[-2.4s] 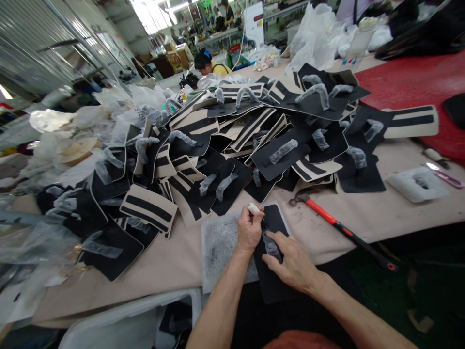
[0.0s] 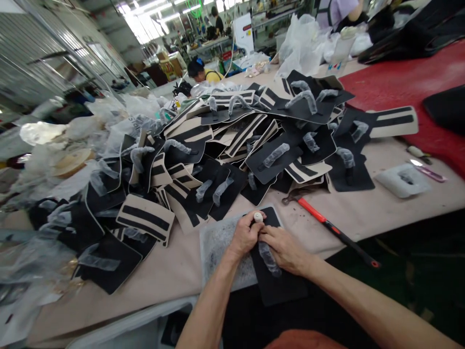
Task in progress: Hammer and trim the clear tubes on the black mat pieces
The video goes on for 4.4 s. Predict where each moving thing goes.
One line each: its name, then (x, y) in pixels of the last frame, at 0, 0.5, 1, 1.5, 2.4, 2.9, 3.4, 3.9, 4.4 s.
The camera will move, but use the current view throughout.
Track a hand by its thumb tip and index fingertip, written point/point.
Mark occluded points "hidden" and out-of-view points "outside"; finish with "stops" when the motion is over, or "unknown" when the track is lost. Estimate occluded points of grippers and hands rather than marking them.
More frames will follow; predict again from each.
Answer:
claw hammer with red and black handle: (328, 225) (328, 225) (328, 225) (328, 225) (324, 223) (315, 200) (292, 217) (319, 218) (326, 229)
small punch with white wrapped grip: (258, 218) (224, 204) (228, 216) (241, 211) (251, 210) (253, 212) (255, 215) (253, 212) (254, 211)
black mat piece with clear-wrapped handle: (275, 258) (272, 259) (271, 249) (271, 253) stops
left hand: (262, 224)/(266, 216) (234, 202)/(231, 201) (236, 215)/(234, 214) (247, 212)/(246, 209) (256, 213)/(257, 210) (257, 217)/(259, 214) (258, 218)/(260, 214) (257, 219)/(259, 206) (261, 214)/(257, 210)
right hand: (267, 246)/(257, 243) (268, 242)/(257, 240) (270, 241)/(268, 226) (259, 245)/(262, 235) (320, 221)/(322, 220) (303, 206)/(306, 215) (285, 213)/(295, 221) (309, 216)/(315, 224) (263, 237)/(257, 237)

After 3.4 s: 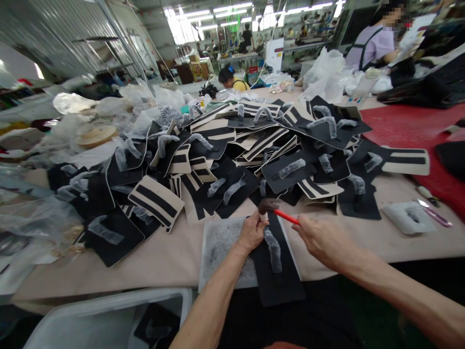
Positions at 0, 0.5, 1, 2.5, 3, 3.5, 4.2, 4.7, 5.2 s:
claw hammer with red and black handle: (303, 225) (323, 235) (329, 247) stops
small punch with white wrapped grip: (263, 218) (263, 214) (264, 214) hidden hidden (221, 221) (245, 209) (248, 210) (251, 211)
black mat piece with clear-wrapped handle: (111, 236) (111, 236) (111, 236) (111, 236) (104, 251) (247, 244) (268, 254) stops
right hand: (300, 219)/(307, 228) (315, 230)/(320, 240) (267, 240)/(261, 240) (109, 273)/(103, 268) (78, 263)/(67, 258) (243, 239)/(241, 215) (260, 241)/(262, 227) stops

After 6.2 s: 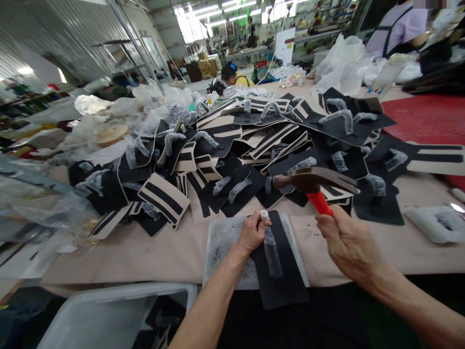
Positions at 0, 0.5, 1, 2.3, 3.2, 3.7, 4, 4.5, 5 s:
claw hammer with red and black handle: (329, 216) (304, 223) (330, 237) (340, 252) stops
small punch with white wrapped grip: (264, 215) (264, 218) (264, 216) (242, 191) (250, 211) (252, 207) (248, 210) (251, 211) (258, 214)
black mat piece with clear-wrapped handle: (277, 259) (277, 259) (277, 259) (269, 266) (273, 261) (273, 256) stops
left hand: (267, 220)/(269, 220) (266, 221)/(268, 221) (267, 222)/(271, 208) (245, 189)/(247, 187) (255, 210)/(251, 206) (257, 206)/(256, 204) (250, 210)/(250, 208) (256, 211)/(254, 211) (263, 217)/(263, 215)
right hand: (317, 220)/(319, 229) (299, 221)/(308, 230) (324, 233)/(323, 234) (274, 243)/(260, 235) (268, 252)/(272, 239) (262, 247)/(269, 231) (261, 243)/(267, 231) (260, 244)/(268, 231) (268, 247)/(271, 232)

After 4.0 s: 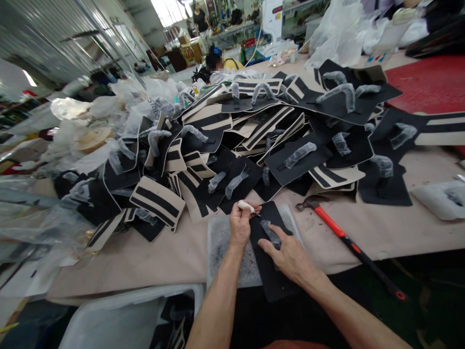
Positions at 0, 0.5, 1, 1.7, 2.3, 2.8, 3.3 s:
claw hammer with red and black handle: (345, 238) (345, 238) (345, 238) (336, 242) (339, 200) (324, 226) (339, 243)
small punch with white wrapped grip: (246, 207) (249, 207) (256, 209) (257, 208) (259, 209) stops
left hand: (248, 206)/(248, 204) (254, 206)/(253, 206) (262, 212)/(262, 210) (263, 212)/(264, 210) stops
right hand: (262, 239)/(268, 225) (261, 241)/(269, 225) (269, 244)/(272, 226) (330, 238)/(332, 252) (320, 202)/(320, 212) (317, 223)/(329, 243) (284, 243)/(265, 231)

